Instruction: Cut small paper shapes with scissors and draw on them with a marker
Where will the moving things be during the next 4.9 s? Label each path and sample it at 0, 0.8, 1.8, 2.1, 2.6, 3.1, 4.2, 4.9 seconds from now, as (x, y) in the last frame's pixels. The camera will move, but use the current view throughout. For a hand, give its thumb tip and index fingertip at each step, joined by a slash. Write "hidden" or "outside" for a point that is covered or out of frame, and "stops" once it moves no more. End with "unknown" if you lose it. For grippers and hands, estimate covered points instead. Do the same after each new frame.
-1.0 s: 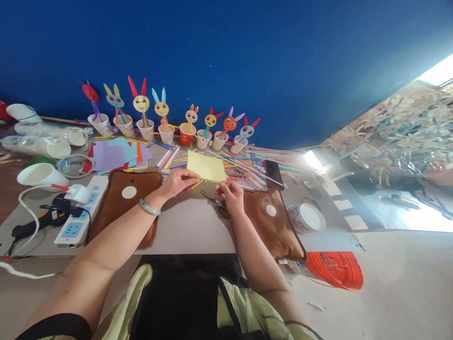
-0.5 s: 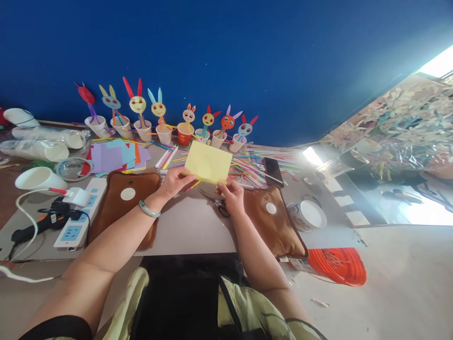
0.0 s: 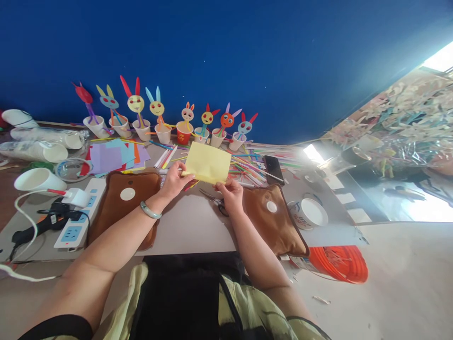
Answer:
yellow paper sheet: (208, 162) (202, 171) (214, 165) (216, 163) (215, 161) (210, 161) (211, 192) (217, 182)
left hand: (196, 174)/(185, 170) (204, 179)/(201, 178) (202, 178)/(197, 178) (199, 174)/(193, 178) (195, 169)/(192, 174) (200, 174)/(199, 176) (201, 186)/(200, 184) (202, 184)/(203, 179)
right hand: (217, 182)/(222, 188) (212, 185)/(220, 190) (211, 184)/(214, 186) (215, 182)/(218, 183) (218, 180)/(224, 186) (217, 181)/(221, 188) (213, 193)/(220, 173) (224, 184)/(224, 183)

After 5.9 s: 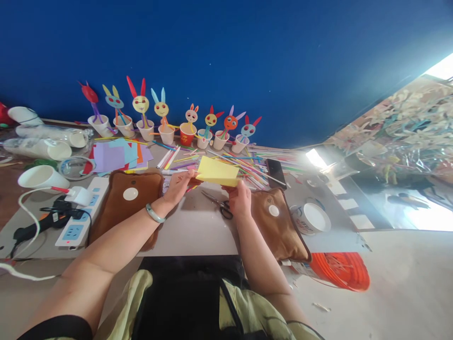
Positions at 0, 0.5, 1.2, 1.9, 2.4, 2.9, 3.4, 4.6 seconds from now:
yellow paper sheet: (217, 172) (215, 180) (214, 177) (212, 194) (209, 198) (203, 210) (201, 222) (204, 215)
left hand: (195, 171)/(201, 177) (200, 175)/(198, 175) (197, 177)/(199, 175) (199, 174)/(196, 174) (201, 180)/(198, 178) (204, 190)/(200, 188) (205, 199)/(202, 198) (198, 194)/(193, 195)
right hand: (240, 179)/(232, 187) (228, 183)/(230, 184) (228, 185)/(237, 171) (232, 182)/(234, 185) (221, 188)/(226, 190) (215, 194)/(216, 194) (205, 202)/(208, 205) (212, 193)/(217, 196)

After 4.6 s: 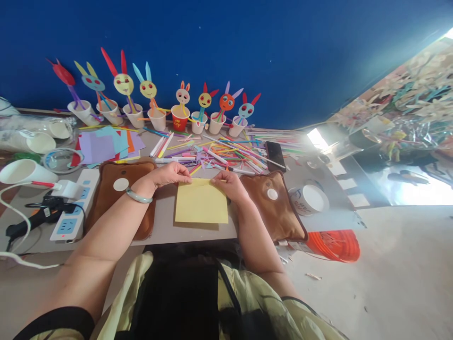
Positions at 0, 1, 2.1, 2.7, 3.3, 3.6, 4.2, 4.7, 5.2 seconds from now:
yellow paper sheet: (202, 202) (198, 212) (197, 207) (195, 196) (199, 187) (198, 188) (199, 179) (200, 181) (203, 176)
left hand: (194, 182)/(189, 183) (198, 191)/(196, 194) (194, 183)/(190, 185) (189, 173)/(184, 175) (188, 162)/(179, 163) (190, 164)/(189, 161) (191, 165)/(184, 169) (190, 163)/(183, 168) (191, 163)/(186, 166)
right hand: (209, 180)/(214, 183) (201, 186)/(208, 193) (206, 187)/(207, 189) (209, 182)/(213, 189) (220, 169)/(224, 177) (218, 170)/(222, 176) (220, 169)/(222, 171) (222, 168)/(226, 174) (223, 167)/(226, 171)

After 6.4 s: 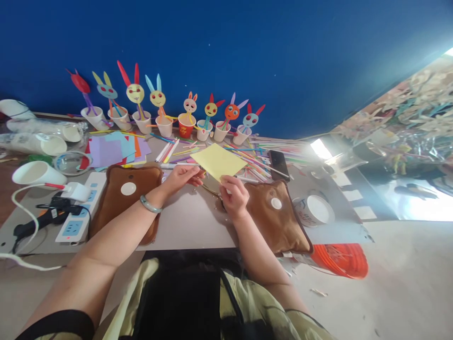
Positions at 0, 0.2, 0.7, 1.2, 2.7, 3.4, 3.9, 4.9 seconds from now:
yellow paper sheet: (219, 161) (211, 166) (211, 175) (216, 182) (211, 200) (210, 200) (210, 199) (218, 174)
left hand: (201, 166)/(202, 176) (204, 170)/(203, 178) (207, 186)/(203, 189) (209, 191)/(207, 196) (209, 191)/(205, 194) (209, 190)/(206, 190) (209, 188)/(205, 189) (200, 170)/(195, 172)
right hand: (222, 185)/(219, 186) (210, 193)/(205, 192) (210, 191)/(206, 188) (212, 189)/(208, 187) (210, 187)/(212, 191) (209, 187)/(212, 192) (211, 186)/(213, 191) (203, 189)/(205, 184)

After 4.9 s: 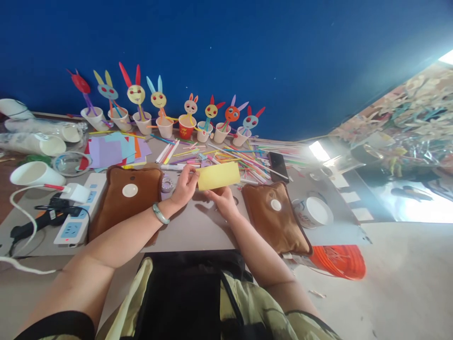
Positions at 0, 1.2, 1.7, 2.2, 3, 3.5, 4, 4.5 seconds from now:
left hand: (200, 171)/(196, 174) (204, 173)/(199, 176) (204, 175)/(200, 177) (205, 176)/(200, 177) (206, 176)/(200, 177) (210, 183)/(208, 183) stops
right hand: (204, 191)/(205, 185) (209, 187)/(211, 180) (209, 187)/(213, 181) (209, 186)/(213, 183) (210, 187)/(213, 181) (209, 186)/(213, 183) (210, 186)/(216, 186) (214, 184)/(221, 183)

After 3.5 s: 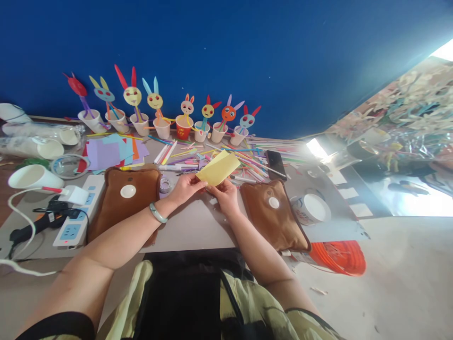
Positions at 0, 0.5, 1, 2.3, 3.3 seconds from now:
right hand: (207, 185)/(211, 183) (207, 186)/(214, 185) (212, 183)/(219, 182) (218, 180)/(224, 176) (228, 173)/(232, 180)

